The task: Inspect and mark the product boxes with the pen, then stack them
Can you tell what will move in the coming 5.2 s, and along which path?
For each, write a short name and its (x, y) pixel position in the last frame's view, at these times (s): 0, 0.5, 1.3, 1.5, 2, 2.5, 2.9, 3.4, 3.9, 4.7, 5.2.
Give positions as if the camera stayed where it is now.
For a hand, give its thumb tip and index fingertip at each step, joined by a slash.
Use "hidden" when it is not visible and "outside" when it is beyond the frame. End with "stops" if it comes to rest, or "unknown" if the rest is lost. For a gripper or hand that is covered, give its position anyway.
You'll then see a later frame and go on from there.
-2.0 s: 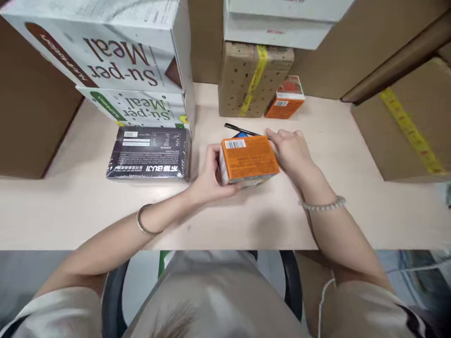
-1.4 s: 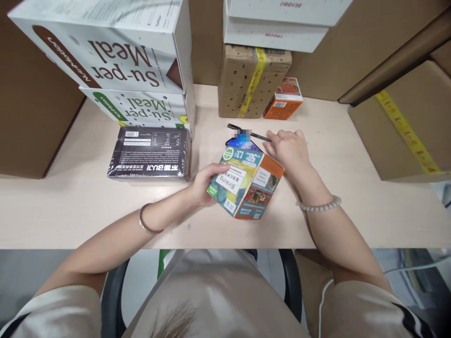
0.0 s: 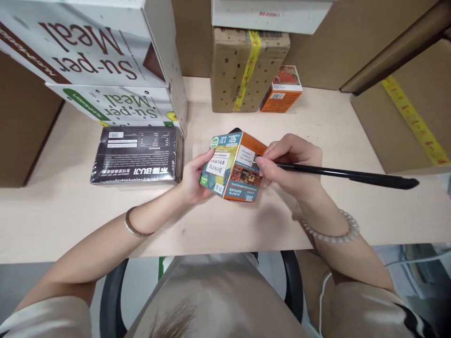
orange and teal Binking box: (235, 167) (233, 169) (236, 165) (234, 160) (237, 163) (218, 147) (219, 152) (217, 148) (215, 138) (213, 141) (213, 141)
black pen: hidden hidden hidden (328, 136) (296, 141) (262, 140) (252, 135) stops
black smartphone: (237, 131) (237, 131) (237, 131) (237, 131) (237, 131) (237, 131) (237, 131) (251, 156) (266, 121) (277, 135) (275, 136)
left hand: (216, 147)/(232, 151) (216, 149)/(232, 151) (214, 147)/(231, 147) (212, 144)/(228, 147) (215, 146)/(230, 148) (187, 129)/(212, 127) (190, 131)/(213, 128) (187, 133)/(212, 129) (187, 129)/(204, 124) (191, 128)/(208, 133) (196, 131)/(207, 132)
right hand: (245, 165)/(268, 167) (241, 169)/(266, 173) (268, 134)/(285, 139) (271, 132)/(281, 131) (301, 136)/(288, 137) (288, 144)/(277, 147) (257, 151)/(259, 143) (244, 170)/(254, 148) (260, 146)/(279, 113) (252, 183)/(283, 113) (253, 183)/(285, 115)

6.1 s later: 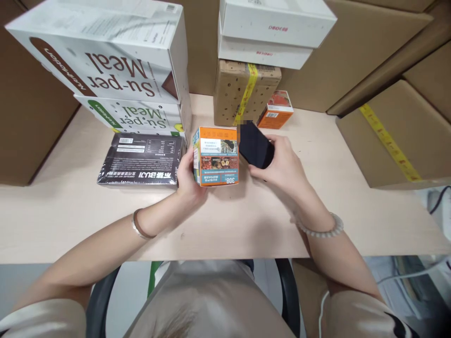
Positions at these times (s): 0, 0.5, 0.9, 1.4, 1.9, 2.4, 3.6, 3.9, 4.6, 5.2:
orange and teal Binking box: (216, 156) (217, 152) (224, 149) (226, 153) (315, 107) (293, 95) (291, 91) stops
black smartphone: (256, 146) (246, 172) (240, 169) stops
dark BUJI snack box: (142, 160) (142, 160) (142, 160) (142, 160) (142, 160) (142, 160) (142, 160) (141, 162) (194, 167) (223, 161)
left hand: (193, 145)/(206, 144) (197, 148)/(211, 147) (213, 150)/(208, 140) (221, 160)/(209, 143) (216, 156)/(219, 152) (215, 155)/(218, 155) (231, 186)/(218, 200) (237, 220)/(221, 230) (232, 218)/(222, 222) (194, 158)/(190, 147)
right hand: (251, 168)/(261, 138) (242, 185)/(238, 159) (228, 186)/(231, 157) (231, 172)/(230, 167) (328, 108)/(315, 123) (316, 74)/(284, 110) (214, 120)/(222, 133) (170, 196)/(156, 157) (219, 195)/(205, 163) (244, 186)/(233, 153)

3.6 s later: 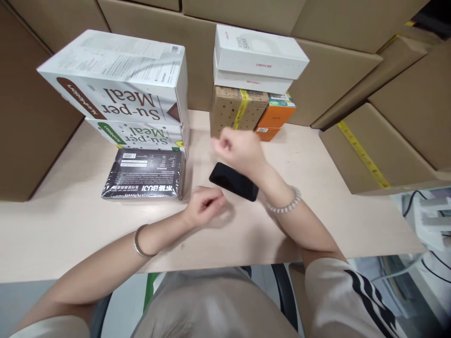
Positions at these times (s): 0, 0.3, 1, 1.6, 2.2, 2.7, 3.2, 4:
dark BUJI snack box: (144, 174) (143, 176) (193, 180) (220, 174) (223, 165) (232, 182) (239, 183) (236, 184)
left hand: (229, 197)/(216, 211) (235, 229)/(221, 239) (230, 227)/(221, 231) (193, 171)/(190, 160) (202, 179)/(196, 152) (206, 203)/(206, 182) (190, 174)/(188, 148) (213, 223)/(205, 168)
right hand: (212, 139)/(219, 149) (171, 207)/(157, 171) (217, 206)/(204, 176) (240, 196)/(229, 166) (247, 178)/(250, 148) (270, 164)/(245, 162) (255, 183)/(253, 161) (254, 189)/(249, 175)

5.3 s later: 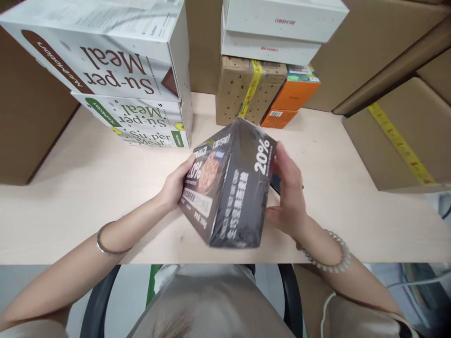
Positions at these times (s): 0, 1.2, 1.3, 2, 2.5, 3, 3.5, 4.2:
black pen: (272, 151) (272, 151) (272, 151) (351, 162) (323, 176) (311, 209) (284, 229) (358, 212)
dark BUJI snack box: (227, 184) (230, 160) (231, 161) (234, 167) (232, 165) (230, 166) stops
left hand: (198, 154)/(209, 160) (207, 165)/(197, 138) (207, 165)/(196, 138) (211, 176)/(191, 137) (210, 176)/(195, 140) (209, 174)/(194, 141) (209, 174)/(194, 143) (215, 175)/(198, 140)
right hand: (249, 194)/(289, 151) (280, 148)/(278, 145) (278, 151)/(277, 141) (287, 147)/(297, 155) (255, 170)/(273, 179) (270, 164)/(260, 177) (260, 181)/(250, 177) (301, 166)/(294, 163)

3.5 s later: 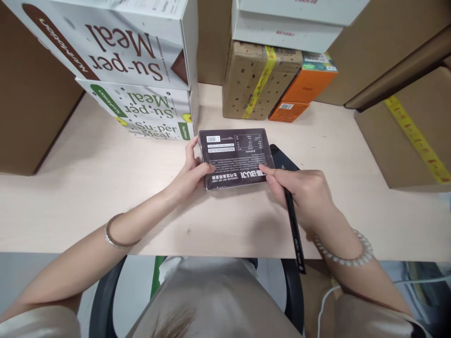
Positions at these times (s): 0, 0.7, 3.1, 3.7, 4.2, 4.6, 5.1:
black pen: (293, 223) (378, 207) hidden (238, 166) stops
dark BUJI snack box: (236, 159) (238, 161) (242, 164) (307, 103) (272, 108) (231, 111) (231, 111)
left hand: (215, 167)/(200, 136) (222, 168)/(204, 133) (209, 168)/(206, 136) (215, 169)/(218, 142) (222, 178)/(229, 170) (218, 174)/(225, 166) (214, 171)/(218, 158)
right hand: (269, 176)/(258, 171) (315, 159)/(307, 156) (288, 147)/(267, 171) (301, 128)/(313, 117) (273, 124)/(286, 112) (257, 115)/(276, 79) outside/(186, 17)

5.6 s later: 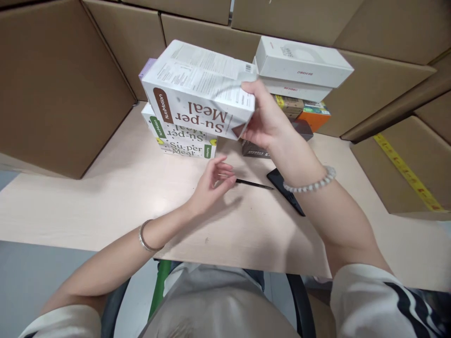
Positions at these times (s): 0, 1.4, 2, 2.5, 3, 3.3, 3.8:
white and brown Super Meal box: hidden (253, 180) (252, 176) (262, 179) (257, 175) (249, 180) (266, 188)
left hand: (234, 178)/(228, 159) (229, 173)/(232, 161) (222, 157)/(235, 162) (229, 164)/(229, 156) (235, 165)/(235, 171) (239, 175)/(247, 173) (231, 170)/(242, 179)

